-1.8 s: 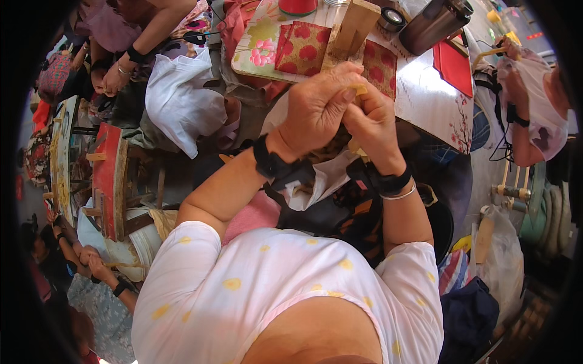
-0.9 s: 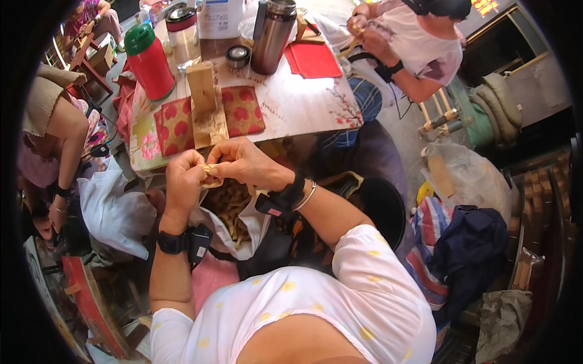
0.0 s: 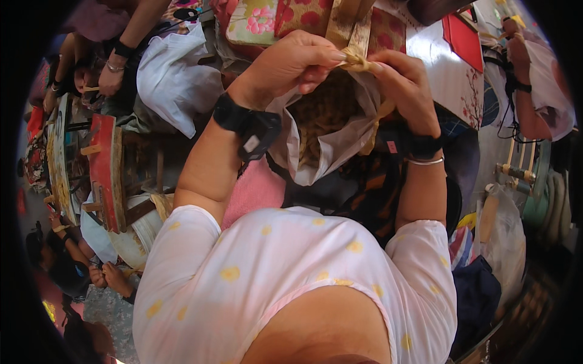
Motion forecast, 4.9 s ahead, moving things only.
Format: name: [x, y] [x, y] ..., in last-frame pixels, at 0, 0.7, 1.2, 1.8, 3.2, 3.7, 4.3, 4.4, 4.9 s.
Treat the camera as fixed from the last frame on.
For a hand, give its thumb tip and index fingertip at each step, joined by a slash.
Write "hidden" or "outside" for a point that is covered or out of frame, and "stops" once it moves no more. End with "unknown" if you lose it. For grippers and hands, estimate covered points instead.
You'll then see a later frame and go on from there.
long pale yellow tofu skin strip: [364, 66] [355, 74] [357, 26] [325, 65] [344, 77] [343, 55] [356, 59] [357, 58] [366, 61]
left hand: [342, 53]/[324, 72] [350, 75]/[345, 66] [339, 26]/[337, 21] [318, 25]/[341, 41] [330, 58]/[328, 61] [339, 48]/[347, 56] [348, 55]/[344, 55] [353, 57]/[345, 58] [331, 41]/[323, 62]
right hand: [371, 66]/[364, 66] [358, 74]/[355, 78] [370, 27]/[366, 32] [331, 52]/[320, 67] [356, 74]/[349, 75] [359, 63]/[352, 55] [372, 65]/[363, 57] [369, 61]/[360, 54] [391, 65]/[384, 67]

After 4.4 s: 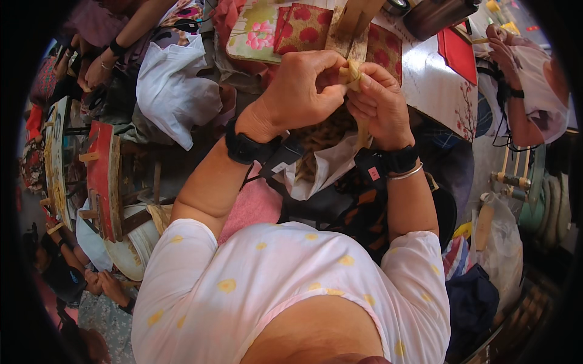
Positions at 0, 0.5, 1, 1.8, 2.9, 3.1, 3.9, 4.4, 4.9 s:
long pale yellow tofu skin strip: [353, 76] [362, 79] [354, 66] [316, 68] [339, 89] [338, 92] [364, 77] [349, 88] [352, 36]
left hand: [349, 74]/[342, 75] [329, 60]/[320, 80] [336, 77]/[333, 73] [294, 24]/[319, 42] [326, 77]/[329, 78] [329, 80]/[330, 79] [323, 53]/[325, 76] [335, 94]/[330, 86] [335, 37]/[333, 28]
right hand: [365, 78]/[357, 72] [387, 82]/[380, 83] [364, 75]/[364, 75] [322, 71]/[314, 80] [347, 85]/[347, 93] [349, 87]/[342, 85] [387, 82]/[377, 80] [364, 82]/[361, 87] [366, 38]/[367, 40]

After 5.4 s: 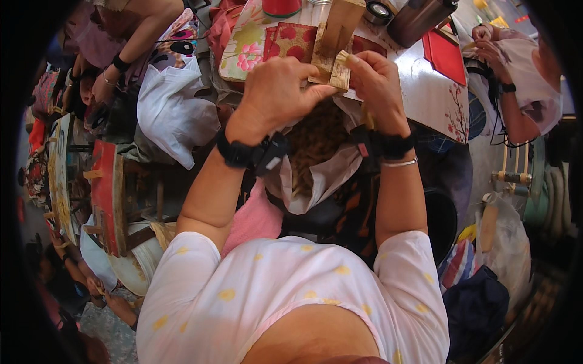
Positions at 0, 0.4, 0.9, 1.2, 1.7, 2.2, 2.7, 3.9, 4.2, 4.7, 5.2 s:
long pale yellow tofu skin strip: [344, 58] [305, 74] [318, 81] [337, 76] [329, 102] [341, 91] [345, 85] [338, 55] [333, 74] [297, 86] [342, 75]
left hand: [324, 80]/[317, 69] [280, 40]/[311, 50] [295, 61]/[301, 50] [335, 83]/[346, 69] [316, 95]/[325, 91] [320, 85]/[321, 81] [319, 72]/[304, 93] [320, 53]/[319, 46] [335, 82]/[328, 73] [243, 27]/[270, 28] [338, 87]/[349, 70]
right hand: [353, 57]/[348, 67] [312, 86]/[306, 94] [328, 93]/[313, 98] [330, 89]/[328, 88] [337, 97]/[337, 109] [360, 88]/[346, 87] [369, 84]/[358, 90] [352, 50]/[353, 58] [353, 58]/[340, 73] [315, 94]/[312, 105] [332, 92]/[331, 87]

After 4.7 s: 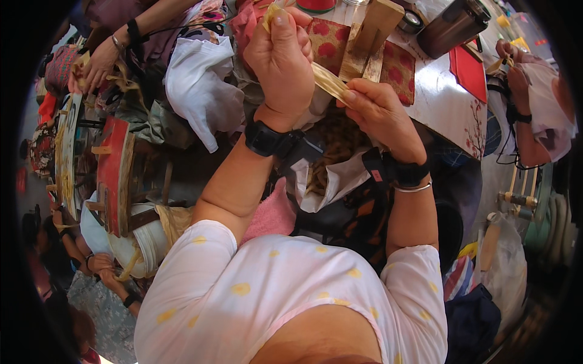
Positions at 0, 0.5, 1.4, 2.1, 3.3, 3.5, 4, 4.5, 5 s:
long pale yellow tofu skin strip: [330, 83] [374, 79] [370, 105] [374, 98] [353, 74] [344, 71] [327, 89] [360, 75] [356, 100]
left hand: [285, 16]/[310, 22] [370, 89]/[382, 75] [357, 88]/[357, 86] [340, 88]/[331, 103] [373, 81]/[368, 73] [331, 40]/[359, 62] [282, 35]/[295, 28] [355, 74]/[368, 65] [338, 87]/[348, 86]
right hand: [345, 94]/[340, 104] [362, 94]/[361, 89] [383, 114]/[372, 111] [394, 99]/[387, 102] [366, 71]/[355, 82] [353, 81]/[349, 93] [341, 89]/[330, 102] [353, 83]/[352, 86] [363, 90]/[360, 97]

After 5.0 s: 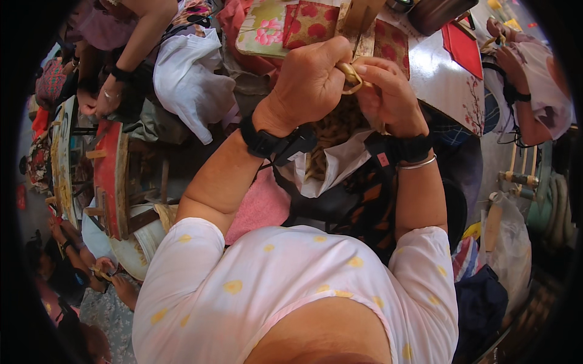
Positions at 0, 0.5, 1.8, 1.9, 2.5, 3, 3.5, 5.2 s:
long pale yellow tofu skin strip: [351, 77] [364, 71] [366, 34] [366, 29] [343, 47] [336, 46] [356, 57] [360, 86]
left hand: [331, 65]/[341, 63] [345, 57]/[342, 55] [346, 38]/[343, 34] [347, 29]/[342, 25] [327, 21]/[353, 28] [268, 6]/[287, 11] [337, 63]/[346, 54] [353, 81]/[343, 75]
right hand: [357, 67]/[354, 74] [382, 73]/[360, 66] [376, 43]/[377, 43] [378, 32]/[378, 34] [348, 58]/[341, 57] [338, 66]/[330, 67] [356, 55]/[350, 71] [370, 82]/[366, 84]

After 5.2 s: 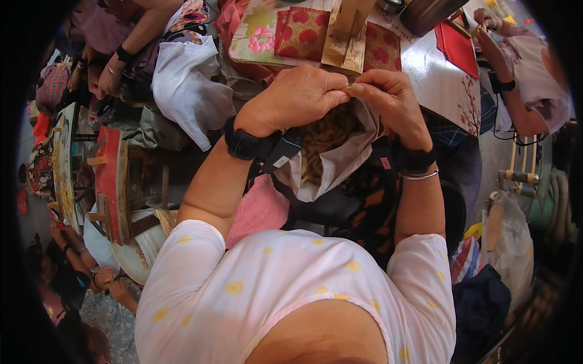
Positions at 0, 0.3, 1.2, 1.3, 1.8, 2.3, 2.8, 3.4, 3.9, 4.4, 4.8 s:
long pale yellow tofu skin strip: [350, 91] [355, 55] [322, 59] [316, 75] [339, 62] [350, 83] [343, 85] [344, 81] [345, 92] [350, 38] [341, 54]
left hand: [343, 86]/[333, 81] [339, 61]/[334, 61] [307, 25]/[333, 36] [274, 14]/[302, 27] [349, 65]/[355, 44] [335, 66]/[341, 63] [329, 76]/[330, 78] [342, 82]/[331, 90] [335, 98]/[333, 90] [333, 38]/[331, 31] [349, 58]/[344, 48]
right hand: [359, 86]/[356, 88] [368, 62]/[367, 65] [335, 70]/[327, 80] [328, 81]/[328, 92] [345, 76]/[339, 61] [355, 72]/[357, 83] [344, 86]/[341, 81] [353, 83]/[346, 81] [358, 88]/[357, 92] [363, 41]/[364, 47] [350, 55]/[343, 67]

